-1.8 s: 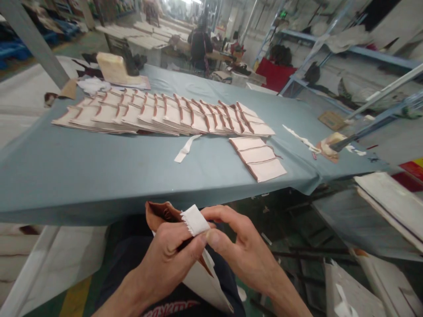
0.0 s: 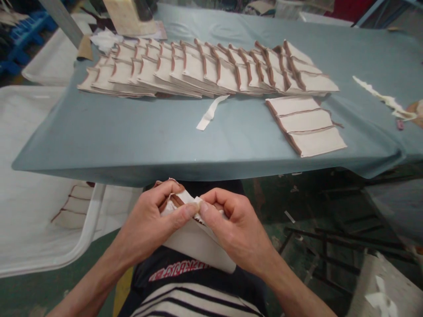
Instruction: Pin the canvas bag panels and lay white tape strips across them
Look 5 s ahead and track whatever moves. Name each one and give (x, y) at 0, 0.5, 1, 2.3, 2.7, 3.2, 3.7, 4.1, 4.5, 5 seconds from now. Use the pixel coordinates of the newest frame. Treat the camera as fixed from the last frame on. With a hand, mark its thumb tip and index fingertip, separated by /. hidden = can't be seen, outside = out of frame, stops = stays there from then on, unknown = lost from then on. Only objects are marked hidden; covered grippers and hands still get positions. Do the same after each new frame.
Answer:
cream canvas bag piece with brown lining and attached white tape: (195, 231) (189, 231) (188, 225) (190, 219) (191, 220) (192, 234) (197, 234) (195, 230) (191, 230) (198, 231)
left hand: (195, 204)/(183, 211) (191, 206)/(184, 218) (177, 205)/(178, 214) (184, 208)/(182, 225) (183, 206)/(177, 218) (199, 211)/(204, 207) (204, 207)/(207, 218) (200, 201)/(199, 213) (195, 202)/(200, 210) (202, 217)/(205, 189)
right hand: (198, 205)/(196, 218) (185, 204)/(188, 219) (187, 205)/(190, 216) (209, 193)/(208, 207) (204, 194)/(204, 202) (197, 196)/(202, 180) (206, 195)/(200, 188) (215, 190)/(211, 187) (205, 204)/(194, 201) (212, 185)/(205, 189)

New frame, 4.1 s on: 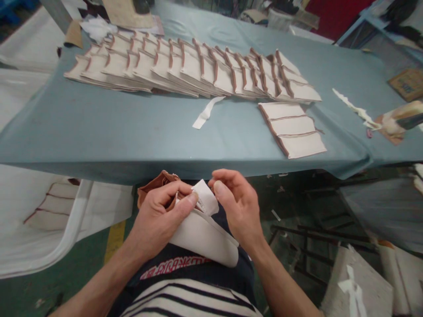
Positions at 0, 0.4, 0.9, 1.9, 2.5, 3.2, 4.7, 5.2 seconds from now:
cream canvas bag piece with brown lining and attached white tape: (194, 224) (190, 223) (196, 224) (183, 228) (181, 226) (182, 224) (185, 227) (188, 231)
left hand: (199, 196)/(197, 208) (193, 196)/(198, 204) (200, 210)/(203, 185) (177, 205)/(185, 216) (172, 200)/(182, 209) (181, 200)/(180, 210) (178, 211)/(180, 229) (180, 204)/(180, 218)
right hand: (214, 185)/(209, 183) (203, 199)/(193, 196) (211, 181)/(203, 184) (189, 201)/(192, 208) (187, 195)/(191, 203) (187, 196)/(190, 204) (185, 198)/(185, 206) (191, 184)/(181, 191)

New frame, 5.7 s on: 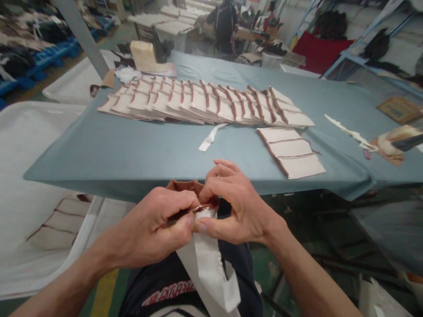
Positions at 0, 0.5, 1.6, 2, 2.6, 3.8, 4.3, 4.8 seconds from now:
cream canvas bag piece with brown lining and attached white tape: (202, 248) (196, 248) (198, 249) (198, 251) (196, 248) (189, 251) (187, 253) (191, 256)
left hand: (188, 210)/(176, 229) (180, 213)/(190, 221) (189, 217)/(187, 233) (191, 216)/(187, 229) (192, 216)/(187, 228) unknown
right hand: (184, 223)/(205, 211) (197, 215)/(202, 220) (206, 208)/(201, 216) (207, 202)/(204, 218) (209, 204)/(204, 210) (196, 225)/(201, 228) (192, 226)/(196, 230) (202, 225)/(200, 234)

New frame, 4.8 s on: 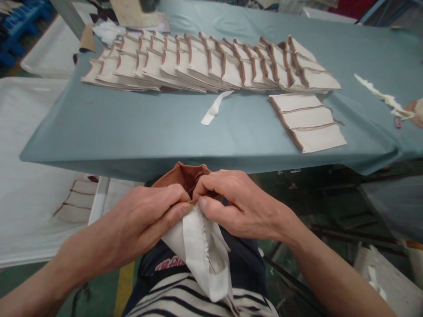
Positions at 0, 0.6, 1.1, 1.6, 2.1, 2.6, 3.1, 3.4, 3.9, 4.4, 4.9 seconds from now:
left hand: (184, 204)/(176, 220) (191, 204)/(186, 218) (197, 198)/(191, 215) (200, 200)/(185, 213) (197, 203)/(186, 216) (198, 201)/(191, 216) (188, 211)/(189, 224) (192, 205)/(185, 222) (195, 200)/(186, 218) (189, 188)/(169, 218) (196, 214)/(170, 231)
right hand: (206, 203)/(204, 212) (204, 196)/(200, 203) (204, 192)/(208, 201) (211, 187)/(209, 199) (213, 197)/(208, 202) (211, 197)/(209, 201) (201, 202)/(203, 204) (202, 196)/(205, 203) (209, 189)/(201, 200) (204, 196)/(198, 206) (202, 201)/(199, 207)

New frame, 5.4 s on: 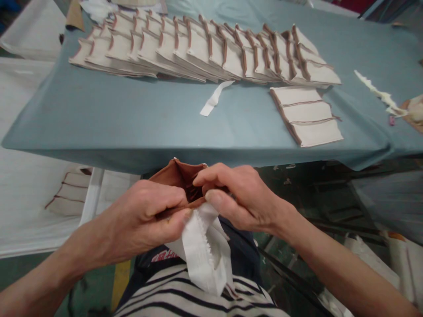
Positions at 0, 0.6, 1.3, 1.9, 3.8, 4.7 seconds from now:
cream canvas bag piece with brown lining and attached white tape: (196, 229) (203, 234) (208, 230) (208, 240) (247, 227) (219, 227)
left hand: (182, 208)/(161, 225) (192, 208)/(169, 228) (200, 213)/(195, 229) (208, 204)/(172, 226) unknown
right hand: (204, 191)/(198, 196) (190, 223)/(214, 217) (214, 207)/(221, 219) (215, 205)/(216, 217) (217, 205)/(268, 190) (233, 183)/(242, 194)

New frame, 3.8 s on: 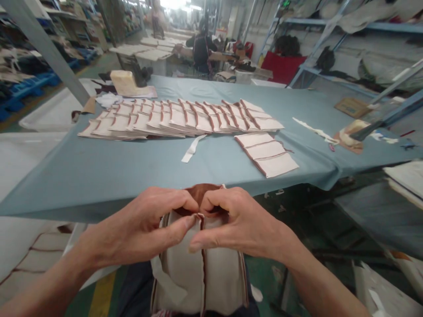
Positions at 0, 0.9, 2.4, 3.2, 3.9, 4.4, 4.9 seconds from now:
cream canvas bag piece with brown lining and attached white tape: (200, 257) (183, 262) (174, 271) (168, 272) (177, 257) (177, 253) (172, 253)
right hand: (177, 242)/(217, 225) (193, 223)/(203, 232) (183, 238)/(193, 239) (191, 226)/(190, 234) (187, 223)/(196, 228) (186, 222)/(183, 228) (184, 220)/(187, 229)

